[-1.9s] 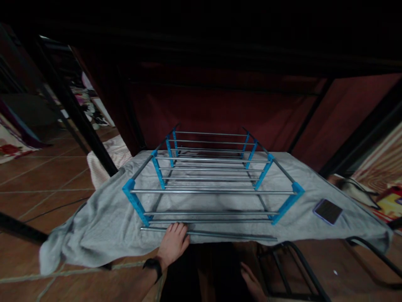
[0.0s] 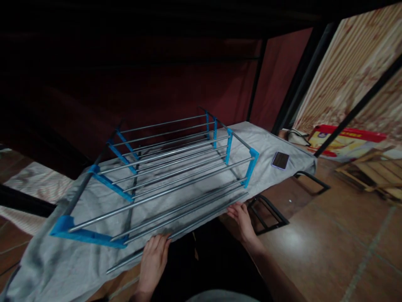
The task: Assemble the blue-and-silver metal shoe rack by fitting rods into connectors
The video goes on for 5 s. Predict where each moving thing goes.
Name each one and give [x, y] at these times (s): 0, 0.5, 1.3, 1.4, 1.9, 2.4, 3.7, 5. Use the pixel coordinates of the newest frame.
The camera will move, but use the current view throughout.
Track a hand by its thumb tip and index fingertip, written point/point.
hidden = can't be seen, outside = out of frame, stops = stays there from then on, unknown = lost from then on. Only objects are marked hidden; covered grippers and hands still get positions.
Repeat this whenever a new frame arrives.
left hand: [170, 242]/[172, 236] [169, 240]/[172, 232] [169, 240]/[170, 234] [169, 240]/[170, 235] [165, 242]/[168, 235] [176, 237]/[177, 231] [165, 242]/[166, 235] [163, 241]/[165, 234]
right hand: [234, 204]/[236, 204] [235, 192]/[237, 193] [238, 189]/[239, 191] [237, 188]/[237, 191] [239, 190]/[239, 191] [239, 191]/[240, 193] [239, 198]/[241, 196] [243, 194]/[242, 194]

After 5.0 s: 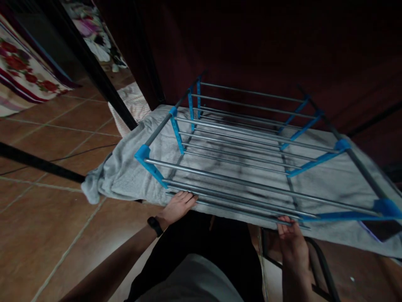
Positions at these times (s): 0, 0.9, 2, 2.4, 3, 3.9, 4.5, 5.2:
silver metal rod: [229, 210] [236, 208] [247, 209] [248, 207] [280, 221] [241, 210] [235, 205] [239, 199]
right hand: [294, 222]/[290, 221] [308, 220]/[301, 220] [337, 223]/[327, 224] [331, 218]/[323, 217] [296, 220]/[288, 216] [307, 227]/[302, 225] [292, 213]/[291, 213] [290, 207]/[286, 207]

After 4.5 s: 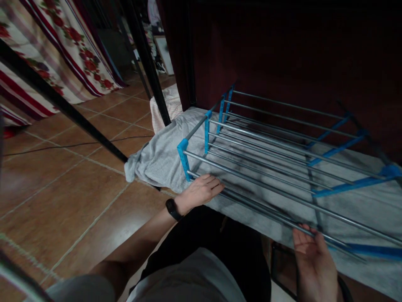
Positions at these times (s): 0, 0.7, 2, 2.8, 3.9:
silver metal rod: [254, 209] [260, 203] [269, 205] [251, 200] [252, 203]
left hand: [220, 189]/[223, 188] [205, 190]/[213, 189] [203, 187]/[211, 189] [217, 185]/[220, 182] [216, 186]/[217, 186]
right hand: [317, 232]/[316, 232] [317, 223]/[312, 223] [325, 221]/[320, 223] [306, 222]/[307, 224] [295, 218]/[297, 221]

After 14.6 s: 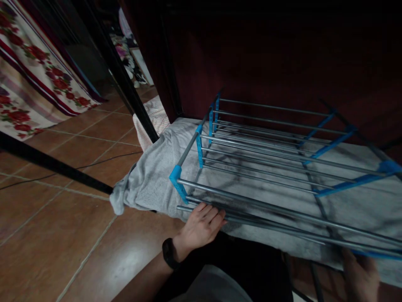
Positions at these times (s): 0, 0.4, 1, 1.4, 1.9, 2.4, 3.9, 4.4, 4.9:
silver metal rod: [270, 227] [269, 227] [254, 223] [255, 222] [257, 220] [258, 217] [256, 221] [256, 220] [254, 217]
left hand: [224, 222]/[226, 216] [225, 221]/[226, 214] [227, 221]/[226, 213] [227, 220]/[227, 211] [181, 200]/[182, 195] [171, 177]/[187, 192] unknown

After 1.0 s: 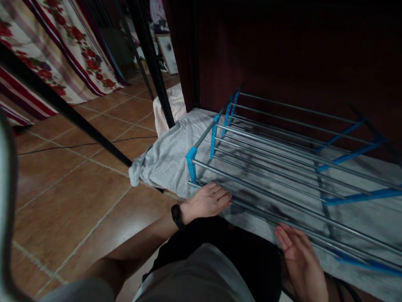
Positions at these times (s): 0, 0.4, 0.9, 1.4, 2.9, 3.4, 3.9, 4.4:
left hand: [231, 205]/[231, 198] [231, 204]/[232, 197] [193, 178]/[194, 174] [186, 157]/[198, 174] unknown
right hand: [296, 238]/[294, 232] [289, 225]/[288, 222] [292, 223]/[290, 222] [293, 222]/[287, 220] [195, 178]/[194, 176] [197, 176]/[194, 172] [197, 175]/[194, 175] [196, 175]/[192, 169]

